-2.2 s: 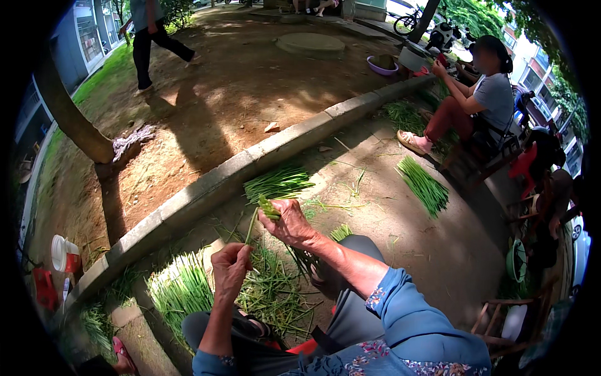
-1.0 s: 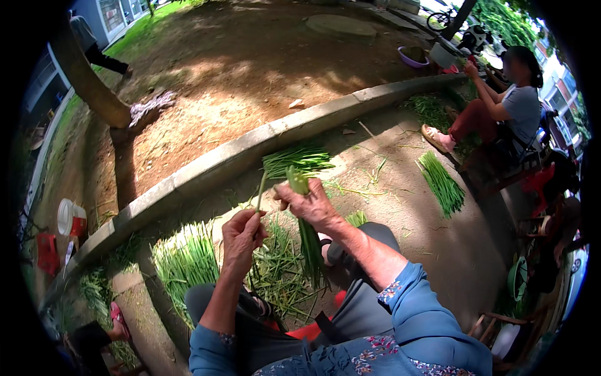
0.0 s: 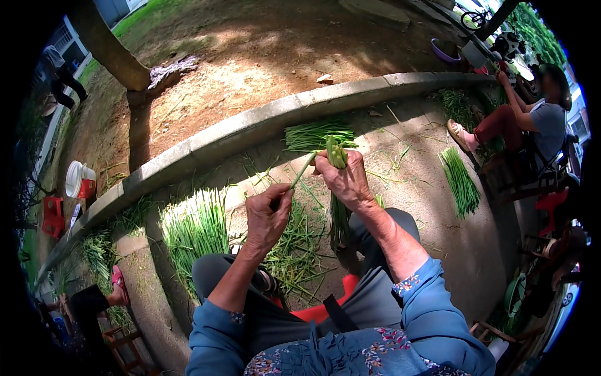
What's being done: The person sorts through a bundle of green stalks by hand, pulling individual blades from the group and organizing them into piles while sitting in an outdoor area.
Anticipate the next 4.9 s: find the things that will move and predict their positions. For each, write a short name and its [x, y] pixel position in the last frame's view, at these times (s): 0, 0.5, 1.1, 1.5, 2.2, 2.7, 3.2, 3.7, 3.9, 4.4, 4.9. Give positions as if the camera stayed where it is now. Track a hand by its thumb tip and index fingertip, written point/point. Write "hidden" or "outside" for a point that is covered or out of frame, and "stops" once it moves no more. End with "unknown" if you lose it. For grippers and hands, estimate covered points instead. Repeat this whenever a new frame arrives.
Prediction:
bundle of green stalks: [338, 196] [334, 198] [337, 197] [335, 200] [335, 204] [331, 205] [335, 210] [340, 211] [337, 207] [331, 201] [331, 201]
single green stalk: [291, 187] [286, 183] [292, 188] [288, 183] [275, 179] [281, 181] [289, 184] [279, 182] [286, 183] [291, 186] [290, 186]
left hand: [289, 191]/[291, 189] [287, 185]/[292, 188] [294, 190]/[297, 192] [288, 186]/[293, 191] [274, 181]/[282, 185] [282, 184]/[290, 190] [288, 189]/[290, 191] [279, 184]/[287, 187] [283, 185]/[293, 191] [290, 189]/[296, 192] [291, 191]/[295, 193]
right hand: [318, 158]/[316, 163] [322, 160]/[315, 166] [316, 158]/[315, 162] [317, 162]/[315, 166] [313, 170]/[314, 177] [302, 173]/[302, 166] [304, 175]/[305, 180] [306, 177]/[308, 180] [306, 173]/[308, 176] [314, 159]/[309, 161] [314, 159]/[308, 162]

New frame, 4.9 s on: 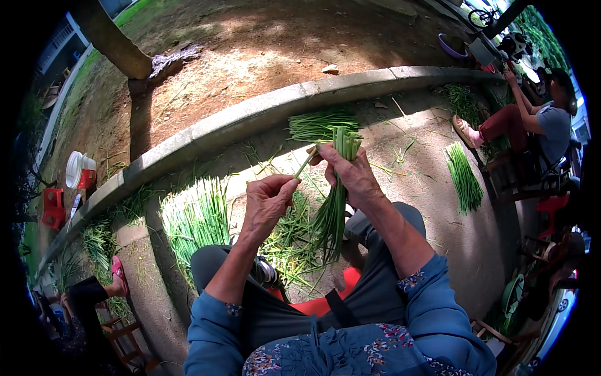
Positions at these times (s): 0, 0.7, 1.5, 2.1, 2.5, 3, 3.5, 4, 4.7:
single green stalk: [295, 177] [294, 177] [295, 176] [290, 174] [290, 175] [276, 169] [272, 190] [279, 190] [303, 192]
left hand: [296, 181]/[299, 183] [295, 182]/[297, 183] [292, 179]/[299, 185] [287, 176]/[295, 184] [289, 178]/[294, 184] [277, 172]/[283, 177] [301, 188]/[298, 192] [307, 191]/[307, 191] [324, 213]/[324, 188]
right hand: [320, 149]/[314, 152] [319, 155]/[312, 152] [317, 152]/[316, 159] [319, 151]/[319, 155] [319, 154]/[318, 155] [307, 168]/[311, 158] [303, 178]/[305, 160] [312, 162]/[309, 163] [304, 163]/[305, 169]

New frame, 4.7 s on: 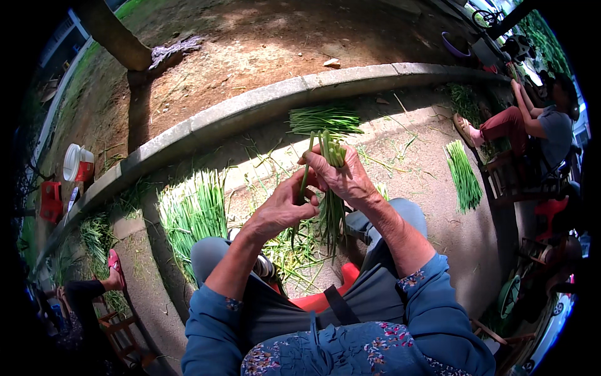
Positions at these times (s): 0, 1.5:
bundle of green stalks: [332, 191] [310, 207]
left hand: [325, 207]/[325, 182] [332, 210]/[332, 210]
right hand: [306, 156]/[306, 162] [313, 148]/[306, 133]

